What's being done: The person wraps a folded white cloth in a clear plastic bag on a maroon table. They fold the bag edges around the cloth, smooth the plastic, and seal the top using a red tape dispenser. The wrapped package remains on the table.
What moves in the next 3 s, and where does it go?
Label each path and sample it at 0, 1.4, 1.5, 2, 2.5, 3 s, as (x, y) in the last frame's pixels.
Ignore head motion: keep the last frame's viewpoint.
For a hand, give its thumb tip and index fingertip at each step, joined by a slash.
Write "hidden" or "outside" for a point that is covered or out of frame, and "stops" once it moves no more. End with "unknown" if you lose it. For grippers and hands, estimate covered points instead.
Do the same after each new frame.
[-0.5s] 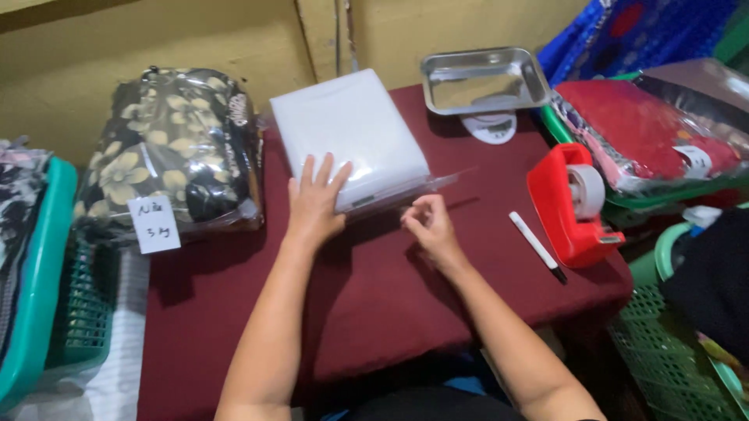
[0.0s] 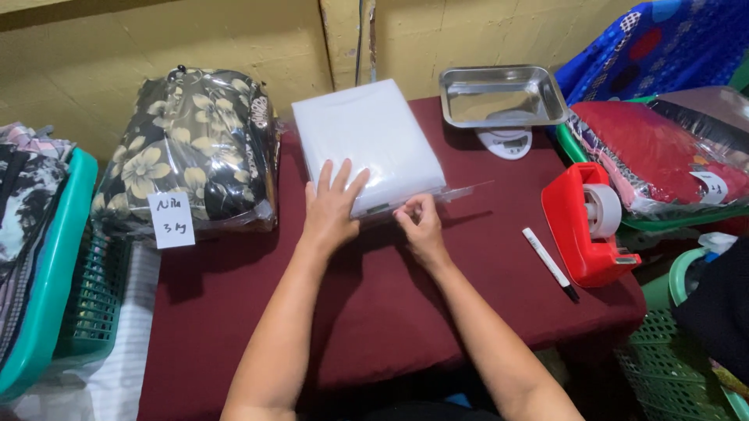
right hand: (399, 212)/(408, 204) (398, 216)/(420, 213) (393, 212)/(419, 193) (392, 209)/(412, 169) (383, 214)/(395, 172) (384, 209)/(401, 162)

